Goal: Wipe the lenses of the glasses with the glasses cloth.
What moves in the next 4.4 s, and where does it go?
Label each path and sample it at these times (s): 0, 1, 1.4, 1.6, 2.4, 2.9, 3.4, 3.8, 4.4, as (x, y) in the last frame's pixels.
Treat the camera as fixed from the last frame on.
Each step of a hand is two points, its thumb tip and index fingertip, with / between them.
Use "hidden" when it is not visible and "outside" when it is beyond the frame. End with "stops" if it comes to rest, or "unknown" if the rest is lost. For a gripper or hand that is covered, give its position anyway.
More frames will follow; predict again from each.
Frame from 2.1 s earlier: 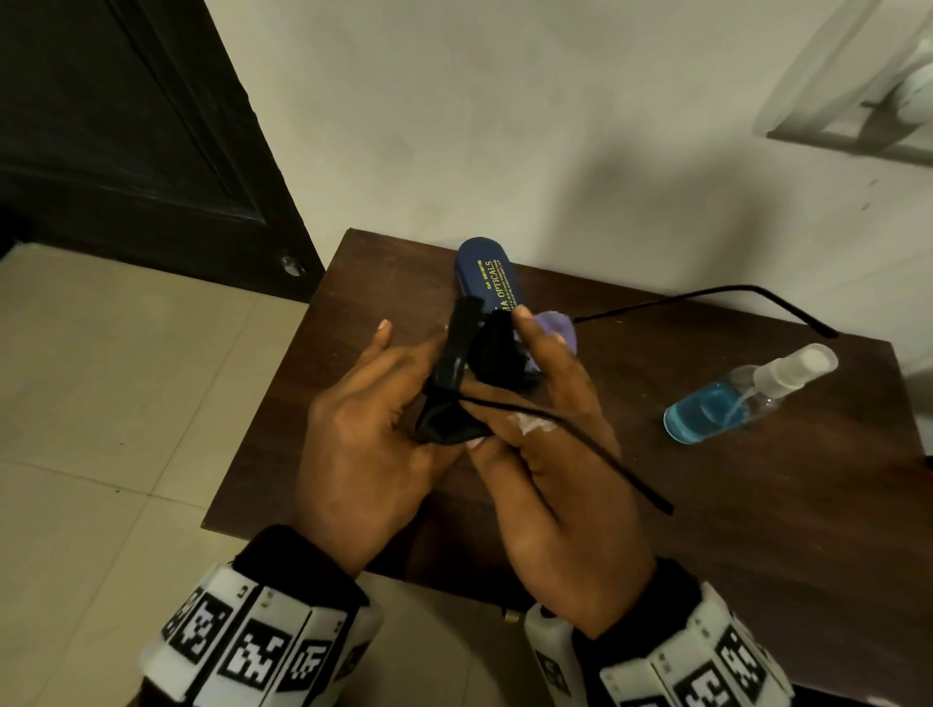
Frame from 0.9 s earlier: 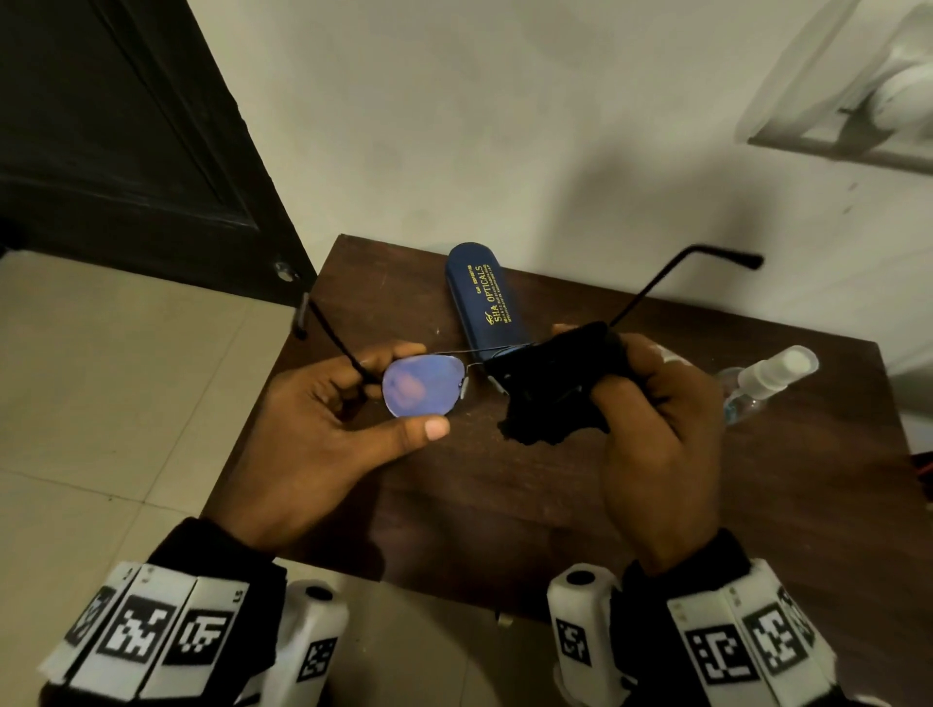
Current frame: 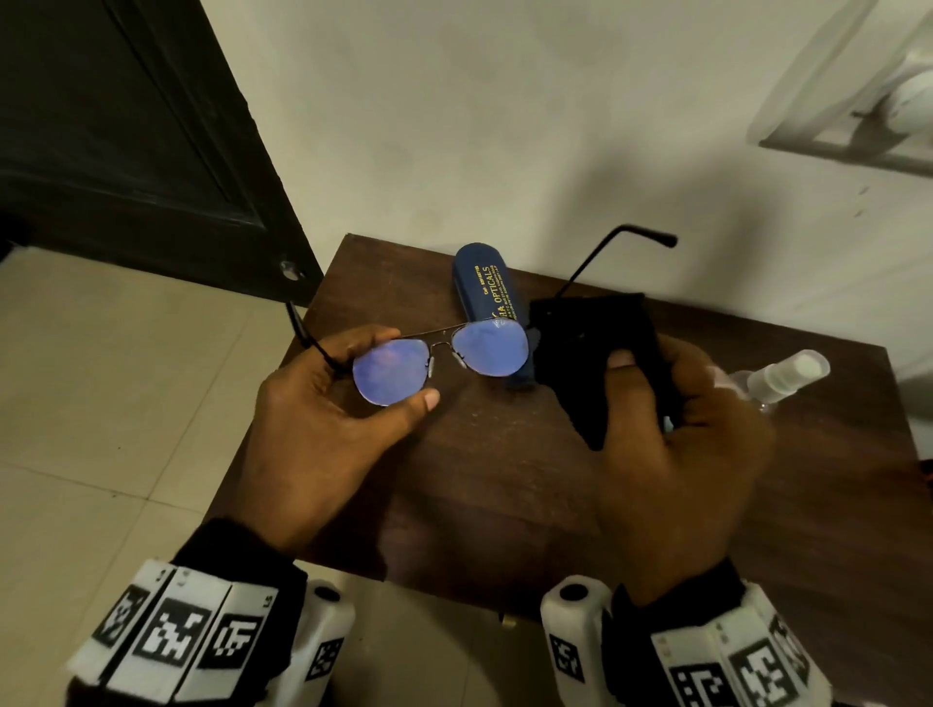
thin metal-framed glasses: (442, 350) (468, 369) (459, 363) (469, 370) (460, 369) (456, 367) (461, 373) stops
black glasses cloth: (595, 357) (503, 367) (502, 370) (516, 357) (490, 381) (489, 380) (491, 382) (490, 376) (498, 373)
left hand: (432, 400)/(399, 341) (461, 418)/(442, 350) (446, 408)/(418, 340) (457, 411)/(426, 344) (455, 412)/(430, 341) (457, 414)/(424, 345) (462, 416)/(431, 348) (466, 415)/(441, 350) (459, 427)/(431, 347)
right hand: (625, 351)/(616, 328) (539, 413)/(505, 345) (538, 413)/(504, 356) (541, 402)/(522, 344) (517, 414)/(490, 359) (520, 413)/(490, 356) (510, 412)/(489, 357) (518, 418)/(488, 353) (516, 408)/(498, 349)

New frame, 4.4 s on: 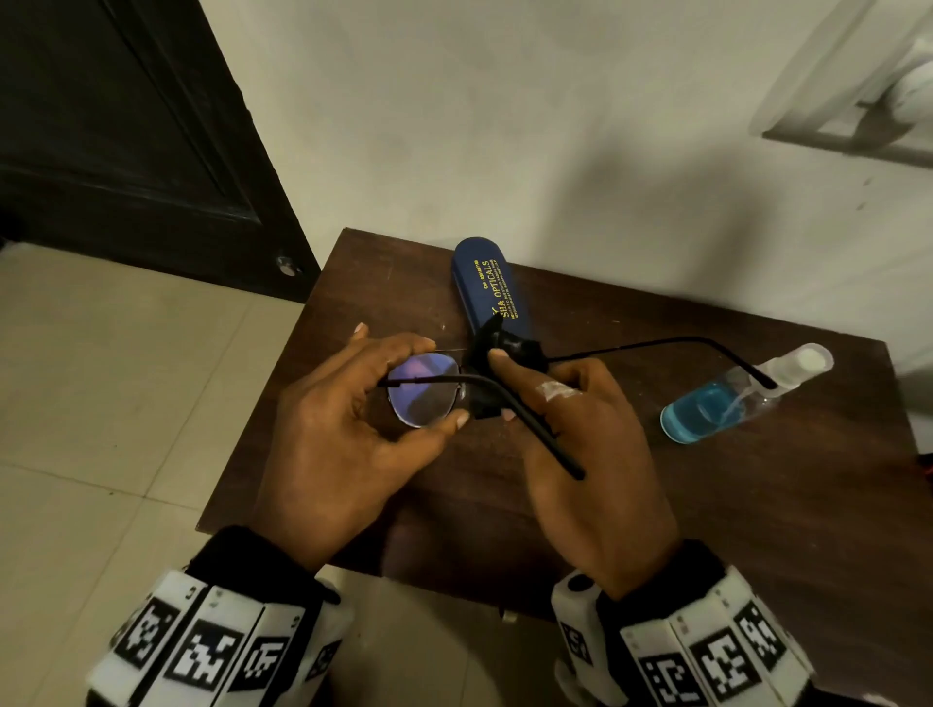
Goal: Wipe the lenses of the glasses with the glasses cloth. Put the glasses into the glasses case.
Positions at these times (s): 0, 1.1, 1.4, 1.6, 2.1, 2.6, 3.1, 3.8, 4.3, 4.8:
thin metal-framed glasses: (466, 372) (462, 363) (476, 371) (450, 361) (457, 362) (463, 372) (453, 363) (426, 351) (377, 388) (380, 487)
black glasses cloth: (499, 367) (510, 378) (517, 375) (495, 402) (490, 406) (501, 374) (486, 402) (493, 404) (532, 422) (585, 462)
left hand: (459, 422)/(431, 341) (460, 412)/(422, 337) (472, 422)/(439, 341) (450, 408)/(417, 329) (451, 407)/(419, 336) (454, 411)/(427, 333) (453, 398)/(428, 328) (443, 396)/(396, 302) (405, 429)/(373, 340) (432, 534)/(442, 475)
right hand: (517, 402)/(498, 343) (531, 405)/(501, 360) (540, 398)/(522, 340) (522, 402)/(492, 370) (512, 398)/(480, 352) (522, 397)/(500, 336) (515, 407)/(484, 377) (515, 403)/(492, 350) (554, 402)/(516, 391) (607, 433)/(583, 447)

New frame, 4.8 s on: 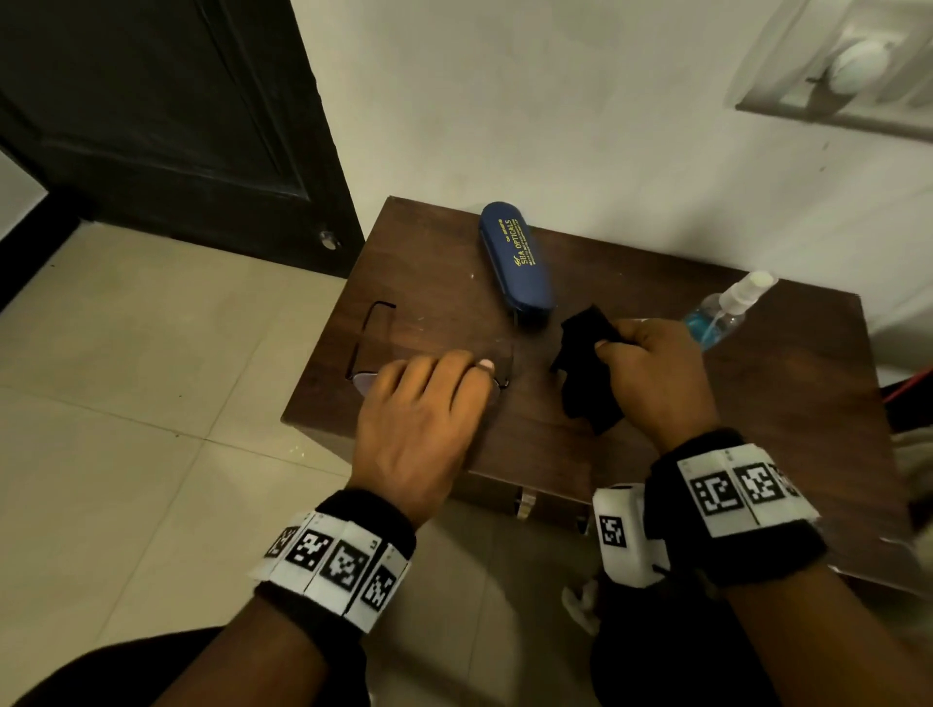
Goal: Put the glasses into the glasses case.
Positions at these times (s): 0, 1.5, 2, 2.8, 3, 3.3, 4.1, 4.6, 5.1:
thin metal-framed glasses: (430, 373) (448, 398) (448, 398) (448, 398) (448, 398) (447, 399) (451, 367) (449, 354) (443, 360)
black glasses cloth: (588, 369) (669, 436) (689, 451) (708, 436) stops
left hand: (468, 408)/(476, 367) (648, 426)/(642, 392) (672, 413)/(668, 407) (407, 372)/(410, 373) (357, 382)/(359, 402) (379, 386)/(371, 393) (377, 338)/(380, 337) (376, 352)/(381, 358) (380, 351)/(381, 362)
right hand: (605, 345)/(586, 355) (705, 421)/(710, 444) (722, 439)/(734, 453) (552, 357)/(551, 368) (514, 350)/(511, 351) (498, 349)/(500, 343) (505, 345)/(485, 354) (514, 316)/(503, 314) (501, 324)/(495, 336)

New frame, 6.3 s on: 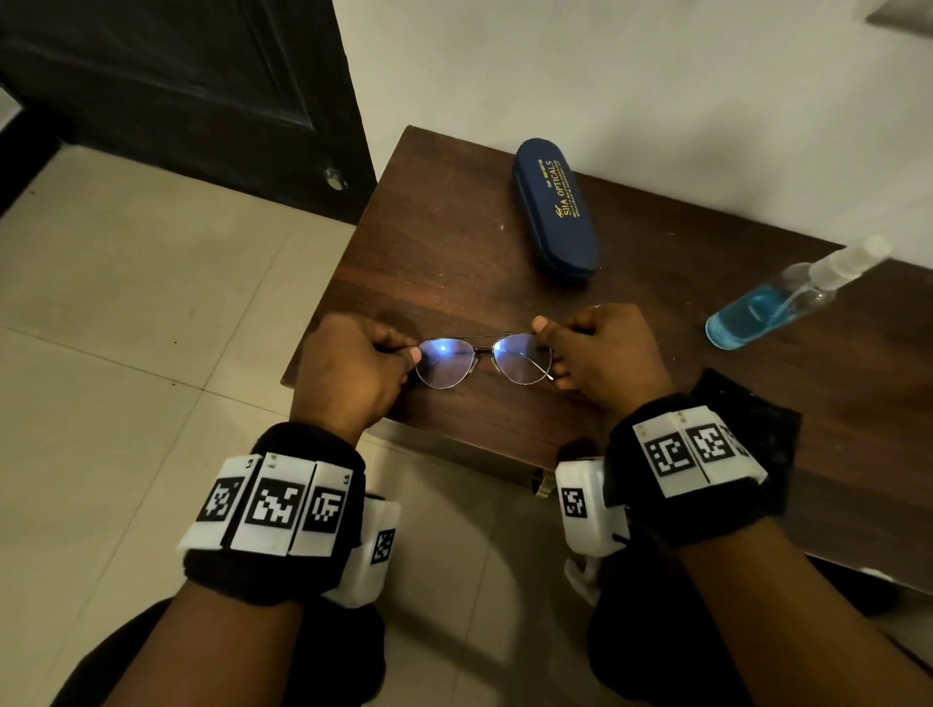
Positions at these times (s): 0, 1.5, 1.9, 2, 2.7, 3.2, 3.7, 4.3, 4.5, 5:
thin metal-framed glasses: (483, 354) (474, 353) (474, 353) (474, 353) (474, 353) (474, 353) (474, 353) (474, 353) (474, 353) (507, 302)
blue glasses case: (555, 208) (513, 236) (466, 260) (461, 264) (448, 275) (453, 277) (466, 265) (470, 276) stops
left hand: (422, 346)/(425, 345) (425, 281)/(419, 263) (437, 305)/(414, 276) (425, 309)/(398, 265) (418, 296)/(403, 259) (429, 307)/(402, 264) (430, 317)/(409, 264) (436, 330)/(407, 278) (436, 330)/(405, 277) (429, 336)/(395, 275)
right hand: (531, 311)/(535, 345) (479, 228)/(537, 163) (446, 237)/(496, 215) (451, 255)/(507, 232) (455, 289)/(444, 257) (458, 275)/(458, 265) (462, 202)/(455, 197) (498, 264)/(480, 255) (472, 339)/(463, 336) (516, 289)/(494, 287)

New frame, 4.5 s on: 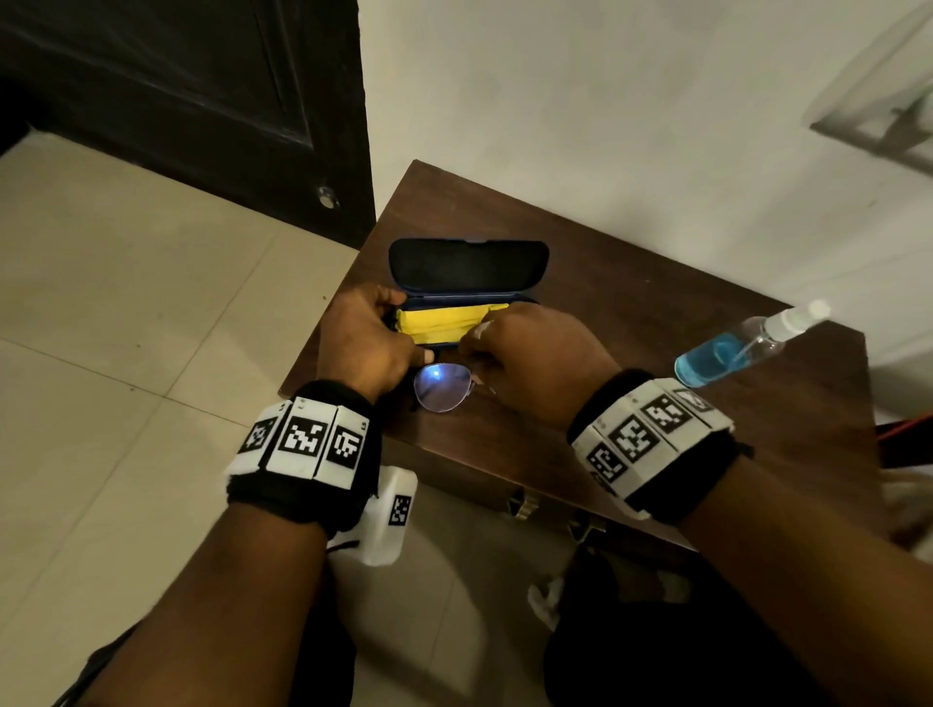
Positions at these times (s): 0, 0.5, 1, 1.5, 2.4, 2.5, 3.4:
thin metal-framed glasses: (469, 382) (510, 331) (472, 319) (472, 315) hidden hidden hidden
blue glasses case: (466, 300) (464, 302) (462, 306) (463, 304) (466, 307) (466, 306) (473, 322)
left hand: (435, 351)/(407, 300) (426, 357)/(396, 297) (424, 357)/(397, 298) (425, 359)/(400, 300) (431, 331)/(402, 275) (436, 319)/(415, 279) (433, 350)/(425, 298)
right hand: (471, 363)/(461, 359) (516, 320)/(495, 316) (477, 303)/(459, 304) (476, 283)/(461, 274) (514, 347)/(500, 294) (525, 347)/(507, 287) (516, 352)/(513, 321)

